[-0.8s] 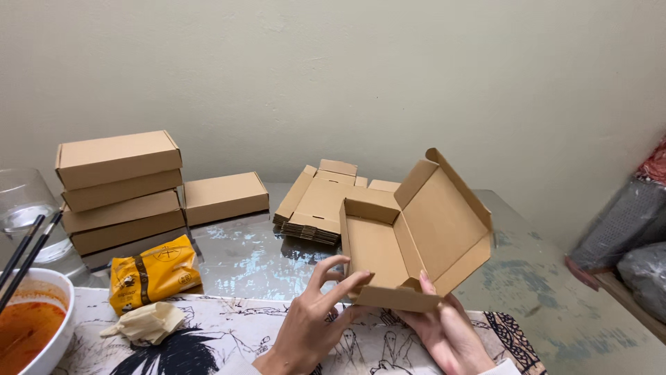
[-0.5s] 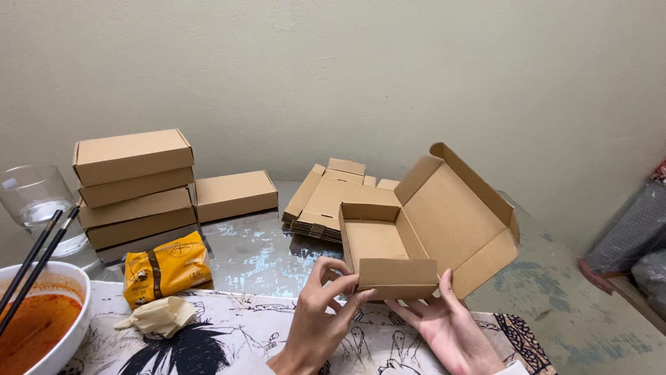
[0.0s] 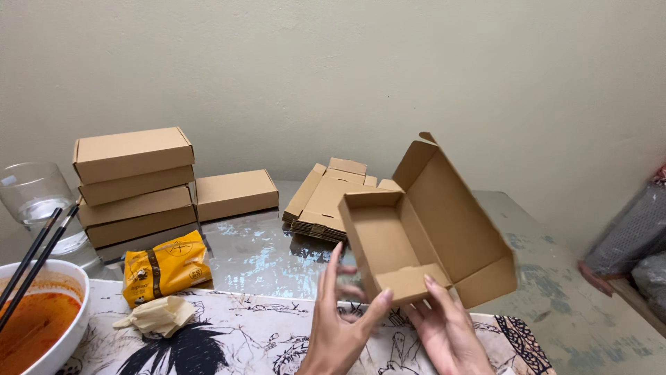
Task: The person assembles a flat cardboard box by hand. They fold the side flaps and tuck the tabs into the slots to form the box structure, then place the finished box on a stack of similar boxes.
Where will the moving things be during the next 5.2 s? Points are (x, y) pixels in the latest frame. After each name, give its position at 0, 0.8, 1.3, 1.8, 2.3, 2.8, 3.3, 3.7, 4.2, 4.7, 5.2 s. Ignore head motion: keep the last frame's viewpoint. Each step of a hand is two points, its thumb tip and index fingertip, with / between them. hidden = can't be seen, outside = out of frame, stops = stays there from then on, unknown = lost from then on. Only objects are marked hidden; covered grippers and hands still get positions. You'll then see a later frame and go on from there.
brown cardboard box with hinged lid: (416, 234) (442, 267) (441, 269) (413, 260) (444, 278) (415, 253) (393, 266) (405, 269) (398, 261) (393, 257) (379, 265)
left hand: (389, 300)/(340, 250) (398, 360)/(397, 337) (398, 356)/(380, 354) (404, 341)/(397, 343) (398, 361)/(379, 354) (403, 335)/(395, 336) (390, 307)/(375, 293) (355, 293)/(328, 250) (356, 289)/(333, 243) (357, 296)/(338, 258) (338, 279)/(310, 256)
right hand: (429, 287)/(426, 276) (406, 310)/(411, 287) (404, 308)/(409, 290) (409, 301)/(406, 289) (404, 313)/(402, 302) (409, 300)/(415, 297) (447, 288)/(441, 273) (453, 277)/(436, 278) (461, 273)/(457, 263) (450, 288)/(442, 265) (448, 292)/(431, 276)

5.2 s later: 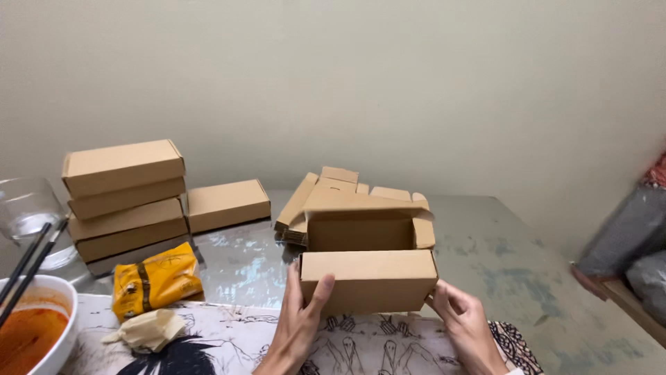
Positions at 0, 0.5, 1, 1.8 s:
brown cardboard box with hinged lid: (368, 266) (362, 284) stops
left hand: (326, 281)/(301, 259) (324, 265)/(310, 247) (325, 266)/(295, 228) (327, 276)/(301, 236)
right hand: (437, 291)/(421, 276) (415, 296)/(426, 272) (411, 296)/(428, 262) (416, 295)/(426, 260)

